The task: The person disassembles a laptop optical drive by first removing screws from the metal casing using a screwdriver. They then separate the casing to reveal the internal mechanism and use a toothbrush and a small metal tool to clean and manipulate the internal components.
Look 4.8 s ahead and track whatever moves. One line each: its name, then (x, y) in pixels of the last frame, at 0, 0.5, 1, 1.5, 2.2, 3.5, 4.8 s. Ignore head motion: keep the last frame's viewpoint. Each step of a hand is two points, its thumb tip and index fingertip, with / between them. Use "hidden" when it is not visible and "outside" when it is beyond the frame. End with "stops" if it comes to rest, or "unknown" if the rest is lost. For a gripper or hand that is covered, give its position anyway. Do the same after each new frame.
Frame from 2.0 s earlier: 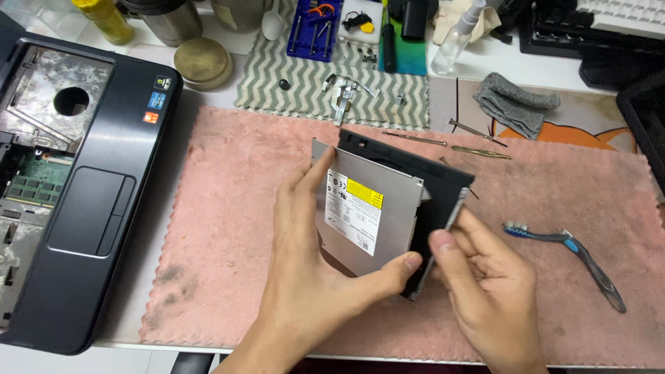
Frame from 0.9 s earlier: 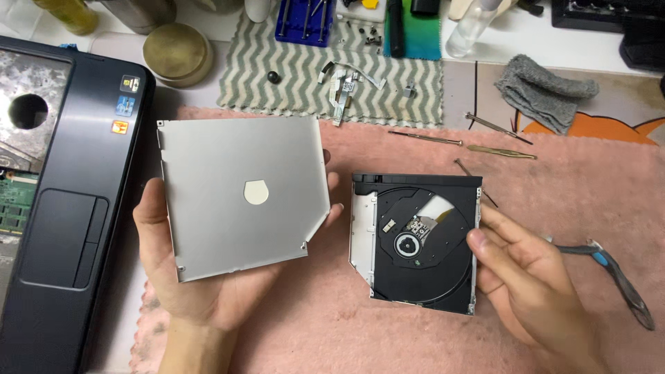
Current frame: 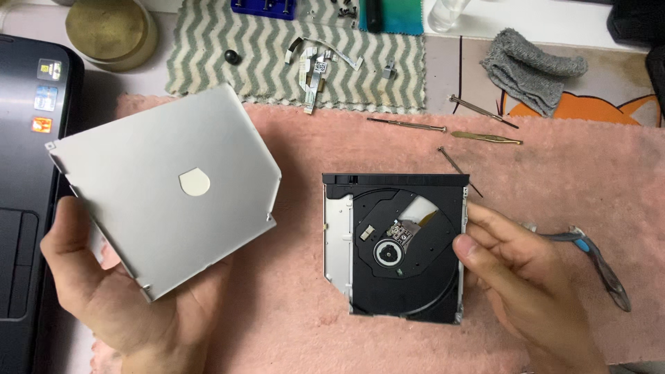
silver metal drive cover: (171, 189) (193, 181) (212, 185) (227, 199) stops
black optical drive body: (397, 247) (380, 252) (380, 251) (380, 251) (380, 251) (382, 241) (386, 247)
blue and gray toothbrush: (588, 250) (588, 250) (588, 250) (578, 241) (587, 233) (511, 214) (481, 255)
left hand: (68, 209)/(143, 137) (110, 204)/(146, 186) (135, 197)/(185, 198) (175, 193)/(134, 146) (372, 271)/(377, 188) (383, 261)/(342, 141) (382, 260)/(340, 262)
right hand: (458, 247)/(436, 200) (442, 249)/(419, 208) (478, 242)/(452, 215) (576, 235)/(564, 218) (578, 230)/(567, 212) (488, 213)/(489, 175) (458, 266)/(440, 231)

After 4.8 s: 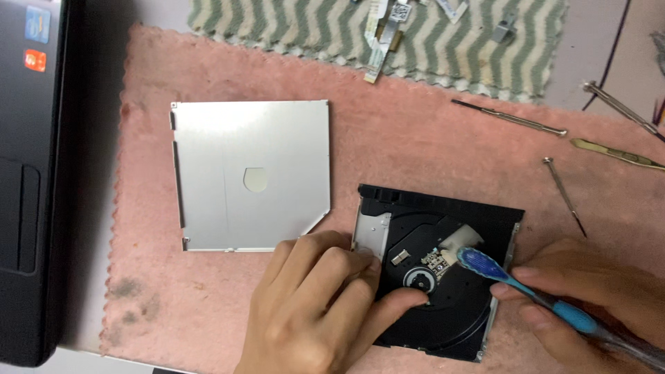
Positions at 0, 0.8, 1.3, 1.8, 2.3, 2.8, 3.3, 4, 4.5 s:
black optical drive body: (434, 270) (434, 261) (440, 286) (445, 286) (437, 280) (430, 283) (431, 286) (432, 288) (435, 290)
blue and gray toothbrush: (563, 310) (568, 302) outside stops
small metal precision screwdriver: (563, 194) (563, 194) (563, 194) (567, 181) (579, 196) (452, 227) (462, 228) (464, 233) (467, 241)
left hand: (429, 298)/(373, 288) (432, 289)/(371, 277) (389, 273)/(363, 189) (403, 267)/(390, 189) (393, 275)/(377, 194) (391, 274)/(376, 197) (397, 281)/(377, 189) (404, 278)/(372, 195) (405, 278)/(372, 196)
right hand: (524, 314)/(511, 263) (550, 318)/(545, 276) outside (568, 211)/(573, 164) (576, 211)/(556, 204) (431, 234)/(434, 230) (434, 233)/(451, 237) (435, 233)/(447, 236) (439, 241)/(448, 239)

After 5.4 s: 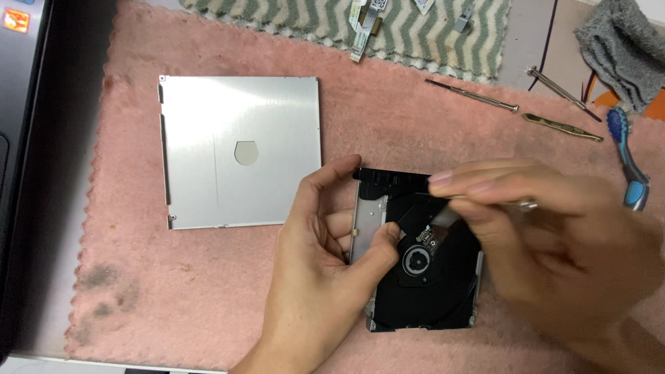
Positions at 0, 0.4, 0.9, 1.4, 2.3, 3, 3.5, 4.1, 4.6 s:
black optical drive body: (420, 250) (423, 252) (404, 248) (408, 259) (409, 264) stops
small metal precision screwdriver: (483, 202) (610, 216) (567, 230) (544, 243) (549, 228) (566, 242) (569, 249) (548, 255) (565, 252)
left hand: (396, 234)/(362, 165) (388, 238)/(380, 235) (382, 229)/(379, 206) (385, 220)/(388, 227) (388, 219)/(391, 228) (390, 218)/(401, 212) (388, 217)/(399, 216) (392, 221)/(395, 221) (389, 221)/(391, 228)
right hand: (464, 199)/(470, 197) (602, 217)/(643, 222) (550, 230)/(560, 231) (530, 241)/(540, 241) (530, 231)/(550, 223) (553, 241)/(570, 234) (560, 249)/(570, 248) (539, 252)/(546, 259) (553, 251)/(567, 258)

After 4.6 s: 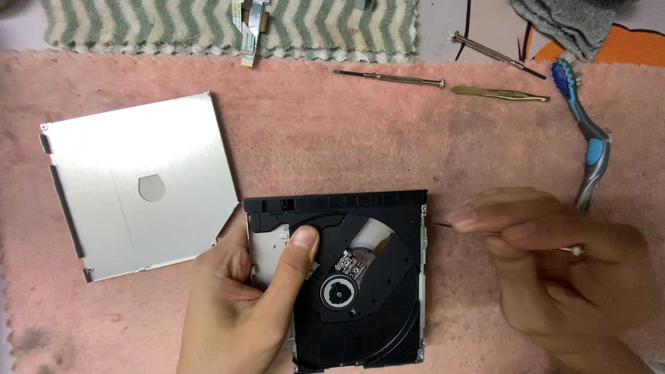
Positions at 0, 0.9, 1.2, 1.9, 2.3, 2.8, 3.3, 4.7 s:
black optical drive body: (341, 279) (344, 277) (344, 278) (344, 276) (345, 275) (346, 275) (340, 292) (362, 284)
small metal precision screwdriver: (506, 237) (492, 230) (488, 229) (476, 234) (473, 230) (529, 200) (469, 239) (482, 211)
left hand: (310, 234)/(318, 239) (315, 235)/(319, 232) (325, 244)/(322, 242) (351, 255)/(335, 228) (350, 255)/(338, 238) (349, 254)/(334, 221) (332, 267)/(324, 216) (350, 267)/(337, 211)
right hand: (495, 237)/(508, 244) (478, 229)/(491, 229) (474, 224)/(496, 226) (479, 229)/(469, 244) (487, 228)/(469, 239) (518, 194)/(524, 187) (437, 245)/(452, 231) (458, 223)/(462, 219)

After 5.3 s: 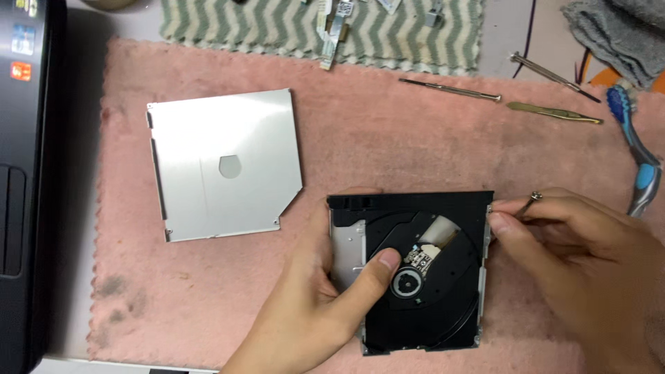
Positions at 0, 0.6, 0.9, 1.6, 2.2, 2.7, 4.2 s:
black optical drive body: (412, 270) (409, 253) (410, 251) (411, 250) (414, 254) (423, 257) (425, 252)
small metal precision screwdriver: (519, 212) (562, 205) (551, 227) (544, 240) (548, 248) (537, 346) outside
left hand: (391, 254)/(383, 198) (349, 214)/(386, 227) (342, 220)/(351, 261) (407, 269)/(400, 231) (405, 269)/(392, 209) (407, 304)/(377, 233) (449, 279)/(461, 168)
right hand: (500, 219)/(502, 220) (547, 197)/(567, 192) (539, 222)/(565, 227) (515, 242)/(545, 237) (509, 248)/(555, 241) (517, 348)/(545, 346) outside/(495, 365)

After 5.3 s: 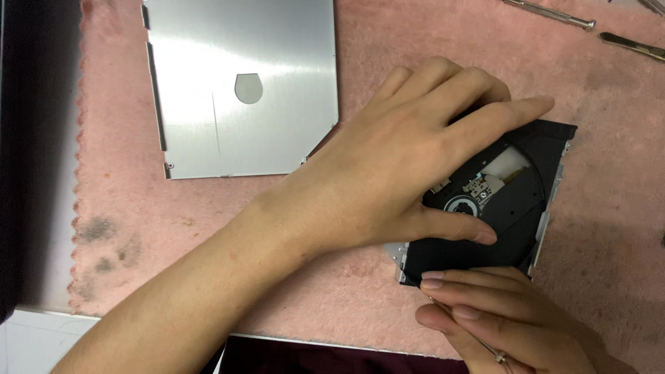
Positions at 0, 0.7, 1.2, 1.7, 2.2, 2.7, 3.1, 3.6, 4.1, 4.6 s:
black optical drive body: (486, 199) (486, 202) (486, 202) (485, 203) (491, 198) (487, 211) (489, 212) (491, 208) (516, 218) (529, 226)
small metal precision screwdriver: (464, 328) (455, 326) (450, 319) (424, 322) (456, 316) (554, 324) (533, 321) (496, 340) (565, 328) (656, 131)
left hand: (494, 248)/(542, 107) (496, 246)/(547, 99) (493, 242)/(550, 102) (495, 244)/(553, 98) (500, 234)/(576, 97) (497, 235)/(576, 111) (505, 253)/(573, 91) (509, 242)/(562, 92) (524, 270)/(589, 53) (515, 270)/(588, 83)
right hand: (457, 358)/(458, 307) (414, 327)/(448, 303) (412, 319)/(446, 300) (422, 316)/(400, 293) (439, 324)/(430, 287) (539, 310)/(527, 307) (509, 310)/(506, 305) (464, 331)/(480, 330) (551, 328)/(528, 316) outside

